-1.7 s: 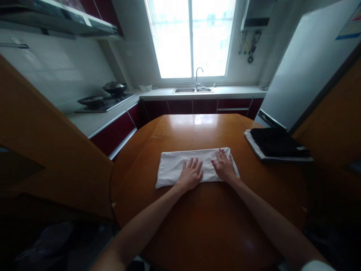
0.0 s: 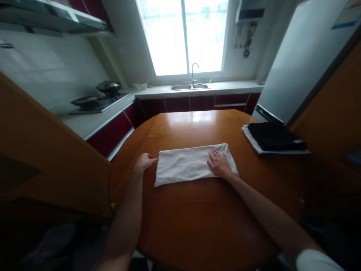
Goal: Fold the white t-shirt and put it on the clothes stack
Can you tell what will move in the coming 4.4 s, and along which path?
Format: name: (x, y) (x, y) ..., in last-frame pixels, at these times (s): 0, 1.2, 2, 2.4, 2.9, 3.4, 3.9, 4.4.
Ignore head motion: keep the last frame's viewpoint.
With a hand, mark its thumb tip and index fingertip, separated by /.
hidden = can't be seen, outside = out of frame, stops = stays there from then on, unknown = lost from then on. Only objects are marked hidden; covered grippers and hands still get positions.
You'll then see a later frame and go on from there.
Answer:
white t-shirt: (195, 164) (204, 162) (210, 159) (215, 159) (216, 159) (213, 160) (216, 160) (218, 161)
left hand: (157, 159)/(153, 159) (187, 160)/(184, 148) (194, 161)/(197, 160) (208, 178)/(211, 175) (208, 175)/(212, 176) (192, 160)/(194, 160) (194, 149)/(195, 148) (198, 148)/(196, 148)
right hand: (208, 161)/(209, 152) (194, 162)/(191, 163) (219, 150)/(215, 146) (225, 150)/(222, 146) (229, 150)/(227, 145) (219, 153)/(218, 148) (201, 180)/(201, 179) (209, 182)/(207, 184)

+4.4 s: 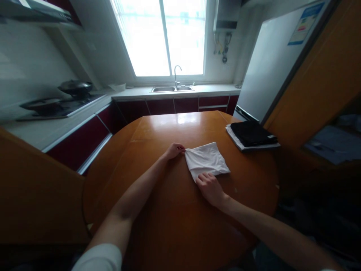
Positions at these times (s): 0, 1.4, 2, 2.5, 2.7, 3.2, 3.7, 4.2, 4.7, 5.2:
white t-shirt: (206, 161) (207, 164) (205, 164) (205, 164) (205, 164) (208, 164) (232, 155) (266, 120) (255, 119) (254, 130)
left hand: (186, 150)/(185, 151) (189, 157)/(189, 157) (204, 165)/(205, 156) (210, 177)/(208, 161) (211, 184)/(210, 168) (205, 187)/(208, 175) (201, 180)/(205, 173) (200, 178)/(204, 174) (200, 180)/(203, 174) (199, 181)/(203, 174)
right hand: (199, 182)/(198, 185) (200, 188)/(199, 192) (208, 163)/(209, 154) (204, 156)/(205, 148) (211, 149)/(212, 143) (212, 156)/(216, 156) (228, 142)/(226, 138) (267, 101)/(264, 101) (261, 107)/(257, 108) (260, 121)/(261, 120)

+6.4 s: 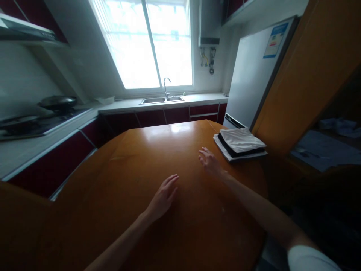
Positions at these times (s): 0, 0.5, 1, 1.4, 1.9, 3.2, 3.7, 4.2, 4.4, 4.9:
white t-shirt: (241, 140) (241, 140) (241, 140) (241, 140) (241, 140) (241, 140) (179, 186) (176, 183) (177, 187) (171, 193)
left hand: (176, 187)/(180, 177) (171, 177)/(169, 166) (174, 181)/(174, 171) unknown
right hand: (200, 156)/(198, 151) (176, 174)/(177, 165) (175, 178)/(177, 168) (176, 178)/(177, 168) (174, 178)/(176, 168) (188, 166)/(188, 170) (191, 168)/(190, 168) (169, 192)/(167, 194) (181, 175)/(179, 174) (173, 188)/(169, 186)

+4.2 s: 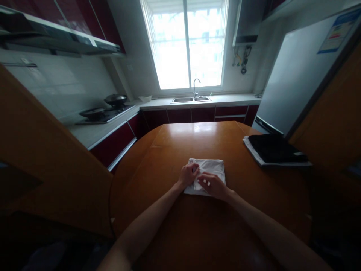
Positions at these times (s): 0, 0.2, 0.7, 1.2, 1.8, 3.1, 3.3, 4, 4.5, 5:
white t-shirt: (205, 174) (205, 178) (202, 182) (199, 172) (183, 171) (160, 153) (159, 127) (155, 150) (141, 160) (141, 160)
left hand: (198, 168)/(200, 167) (196, 169)/(198, 165) (188, 168)/(190, 162) (182, 158)/(182, 153) (157, 144)/(160, 139) (151, 91)/(150, 92) (141, 79)/(138, 68) (144, 174)/(145, 172) (144, 167)/(144, 163) (172, 160)/(174, 156)
right hand: (201, 180)/(198, 182) (211, 168)/(208, 167) (203, 178)/(199, 176) (217, 163)/(216, 162) (226, 164)/(225, 164) (224, 164)/(222, 165) (224, 164)/(222, 165) (225, 164)/(223, 165) (247, 153)/(245, 149) (256, 150)/(254, 149)

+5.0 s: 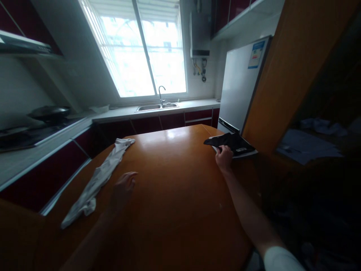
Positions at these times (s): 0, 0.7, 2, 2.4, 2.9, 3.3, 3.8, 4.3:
black t-shirt with yellow and white print: (229, 142) (181, 176) (145, 163) (120, 165) (127, 146) (103, 143) (106, 171) (106, 171)
left hand: (134, 179)/(137, 174) (151, 183)/(155, 179) (116, 144)/(121, 135) (93, 119)/(107, 119) (78, 91)/(83, 91) (70, 143)/(73, 141) (118, 177)/(120, 178) (160, 180)/(161, 181)
right hand: (217, 150)/(216, 149) (193, 173)/(192, 173) (199, 159)/(198, 163) (197, 163)/(195, 167) (195, 165)/(195, 169) (195, 167)/(194, 169) (201, 159)/(199, 157) (227, 152)/(225, 152)

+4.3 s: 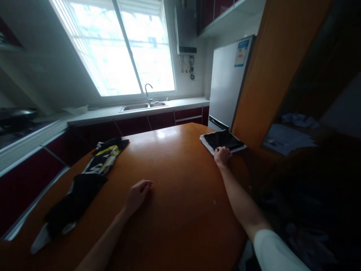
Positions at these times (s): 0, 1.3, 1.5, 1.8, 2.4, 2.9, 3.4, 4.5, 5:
black t-shirt with gray logo: (222, 140) (161, 207) (159, 207) (157, 208) (157, 178) (160, 171) (163, 174) (92, 127) (84, 183)
left hand: (151, 184)/(153, 184) (149, 187)/(152, 184) (145, 188)/(147, 185) (138, 189)/(144, 187) (110, 183)/(111, 180) unknown
right hand: (218, 150)/(217, 149) (175, 182)/(173, 182) (165, 200)/(163, 200) (161, 201)/(157, 202) (188, 161)/(189, 163) (194, 160)/(193, 158) (195, 157)/(195, 161) (197, 161)/(196, 159) (194, 163)/(193, 163)

